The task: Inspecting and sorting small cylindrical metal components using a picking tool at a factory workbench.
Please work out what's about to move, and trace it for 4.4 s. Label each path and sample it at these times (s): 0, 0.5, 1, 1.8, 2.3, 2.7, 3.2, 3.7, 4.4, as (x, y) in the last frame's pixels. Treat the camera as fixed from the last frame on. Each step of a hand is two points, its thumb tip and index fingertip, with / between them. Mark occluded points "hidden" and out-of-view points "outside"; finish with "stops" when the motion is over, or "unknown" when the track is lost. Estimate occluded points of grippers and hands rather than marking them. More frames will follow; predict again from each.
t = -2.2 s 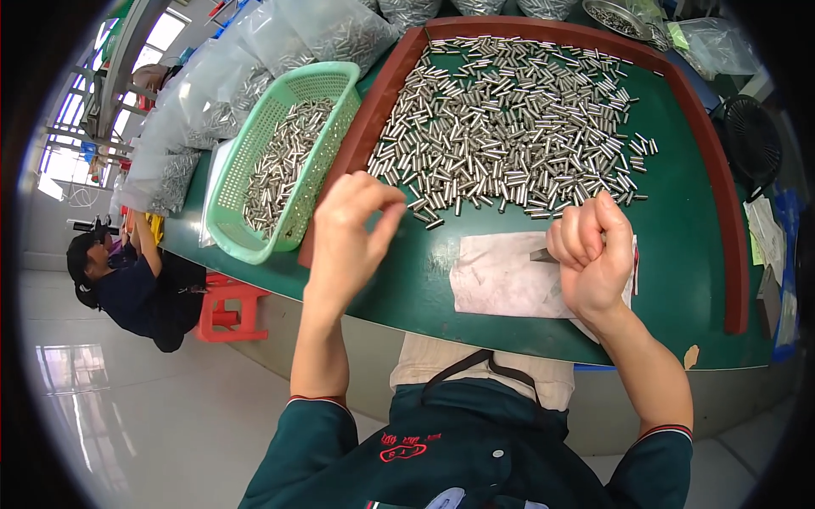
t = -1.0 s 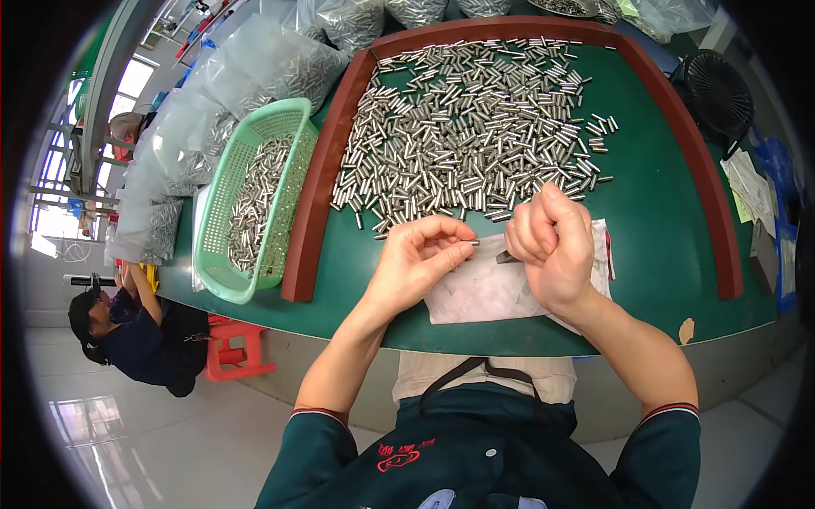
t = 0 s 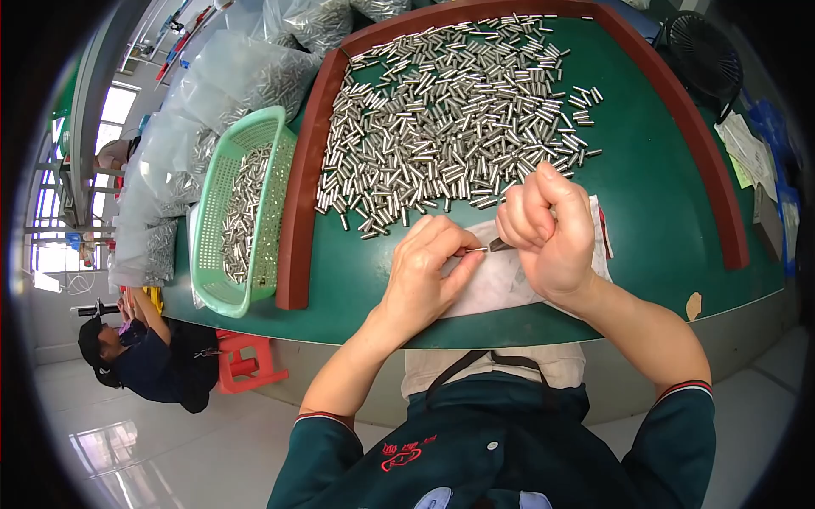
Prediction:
small steel cylinder: (479, 251) (481, 249) (482, 249) (480, 250) (442, 230) (438, 226) hidden hidden hidden
small steel cylinder: (447, 205) (447, 205) (447, 205) (447, 205) (447, 205) (447, 205) (446, 205) (441, 226) (483, 250)
left hand: (471, 257)/(466, 249) (471, 255)/(465, 253) (472, 256)/(466, 254) (473, 254)/(465, 251) (434, 229)/(447, 219) (427, 221)/(450, 218) (449, 216)/(433, 213) (433, 232)/(437, 221) (472, 255)/(470, 249)

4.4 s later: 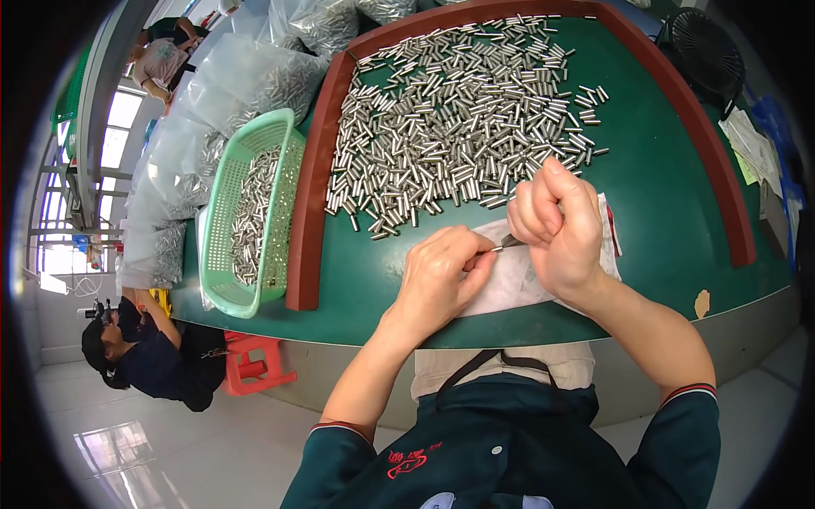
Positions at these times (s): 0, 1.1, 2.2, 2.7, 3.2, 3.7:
small steel cylinder: (494, 249) (499, 249) (405, 232) hidden hidden hidden
small steel cylinder: hidden hidden hidden (458, 203) (487, 244) (490, 244)
left hand: (483, 255)/(481, 249) (484, 260)/(482, 255) (392, 204)/(407, 210) (444, 209)/(449, 200) (472, 249)/(467, 244) (476, 251)/(471, 247)
right hand: (552, 159)/(557, 225) (551, 168)/(561, 236) (537, 166)/(551, 228) (539, 165)/(553, 225) (550, 163)/(560, 229) (551, 163)/(557, 227)

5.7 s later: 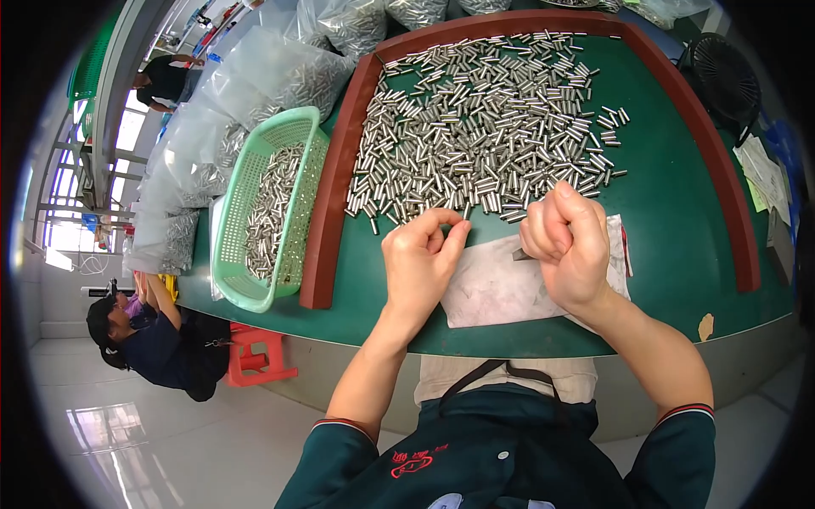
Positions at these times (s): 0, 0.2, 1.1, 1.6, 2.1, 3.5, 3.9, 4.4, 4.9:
small steel cylinder: (466, 214) (470, 212) (507, 254) (509, 256) (504, 252) hidden hidden hidden hidden
small steel cylinder: hidden hidden hidden hidden hidden (451, 207) (451, 205) (506, 257) (506, 258)
left hand: (457, 227)/(450, 225) (468, 225)/(457, 220) (492, 262)/(491, 256) (490, 265)/(492, 259) (490, 261)/(484, 260) (448, 222)/(436, 218) (454, 216)/(446, 214) (490, 262)/(492, 256) (490, 263)/(490, 259)

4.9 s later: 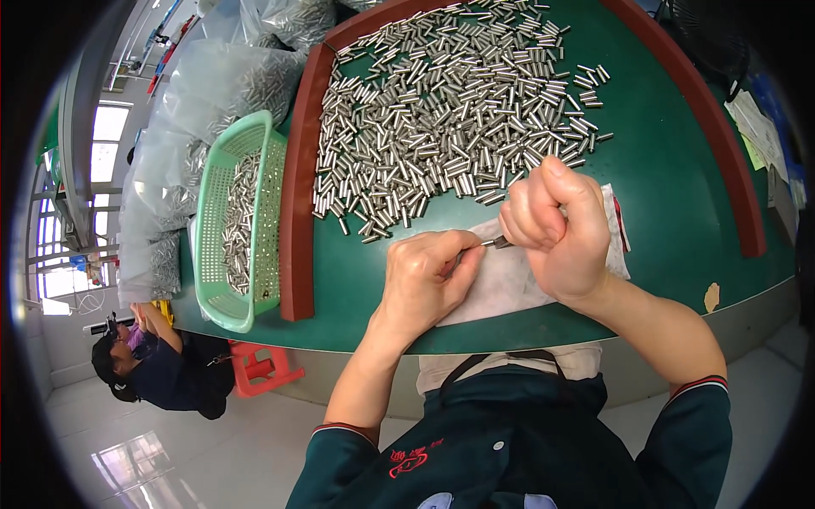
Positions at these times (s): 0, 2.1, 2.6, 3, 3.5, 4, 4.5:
small steel cylinder: hidden (422, 203) (482, 240) (482, 238) (483, 239) (480, 238) (414, 219)
left hand: (471, 250)/(470, 246) (419, 216)/(408, 210) (467, 244)/(462, 240) (469, 247)/(466, 243) (471, 246)/(466, 241) (469, 245)/(463, 242) (397, 214)/(421, 202)

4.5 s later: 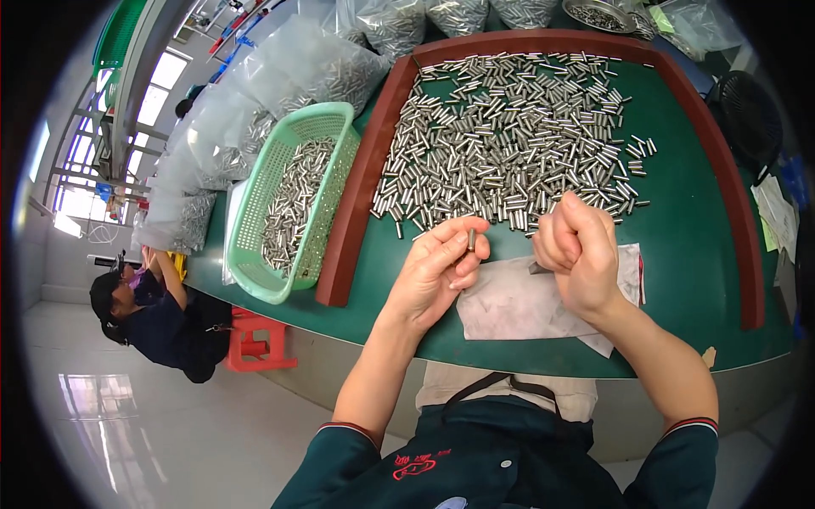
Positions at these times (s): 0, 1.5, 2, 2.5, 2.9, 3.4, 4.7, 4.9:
small steel cylinder: hidden (518, 278) (518, 280) (517, 277) (471, 245) (437, 256) hidden hidden
small steel cylinder: hidden hidden hidden hidden hidden (469, 225) (517, 278) (518, 278)
left hand: (458, 231)/(480, 226) (503, 286)/(501, 280) (504, 286)/(503, 280) (506, 284)/(500, 281) (459, 240)/(476, 232) (467, 233)/(463, 239) (505, 286)/(498, 285) (506, 286)/(499, 285)

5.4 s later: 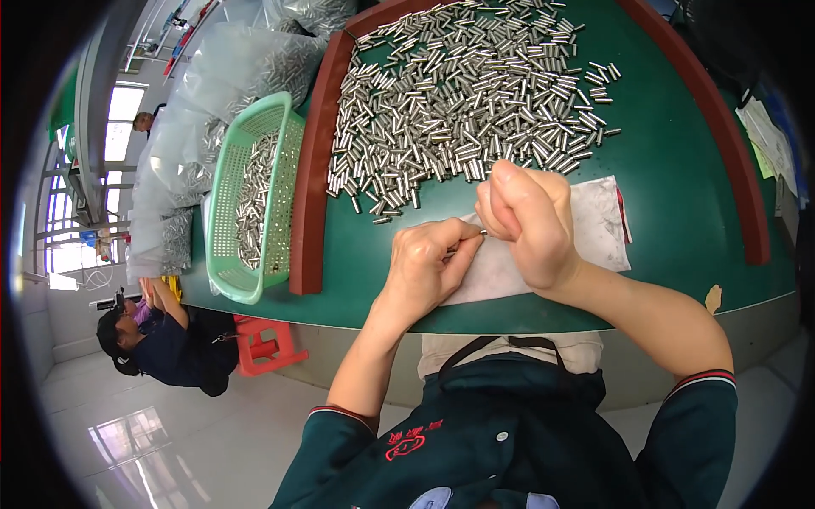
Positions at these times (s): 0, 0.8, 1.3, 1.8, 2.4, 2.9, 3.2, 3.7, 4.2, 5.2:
dark metal picking tool: (489, 226) (498, 228) (497, 226) (496, 227) (486, 225) (480, 226) (471, 223) (483, 228) (486, 231) hidden
small steel cylinder: (483, 232) (394, 196) (376, 227) hidden hidden hidden hidden hidden hidden hidden
small steel cylinder: (415, 200) (415, 200) (415, 200) (420, 200) (474, 231) (475, 230) (475, 230) (465, 228) (413, 217) hidden
left hand: (471, 242)/(466, 240) (380, 202)/(389, 200) (401, 198)/(403, 202) (404, 204)/(407, 196) (462, 238)/(458, 234) (463, 238)/(459, 234) (467, 242)/(460, 240) (453, 235)/(449, 235) (404, 213)/(422, 206) (378, 219)/(373, 220)
right hand: (500, 163)/(520, 225) (517, 147)/(537, 208) (521, 142)/(541, 206) (521, 140)/(541, 205) (523, 144)/(537, 212) (520, 146)/(537, 214) (502, 166)/(522, 231) (507, 148)/(528, 214) (511, 149)/(531, 215) unknown

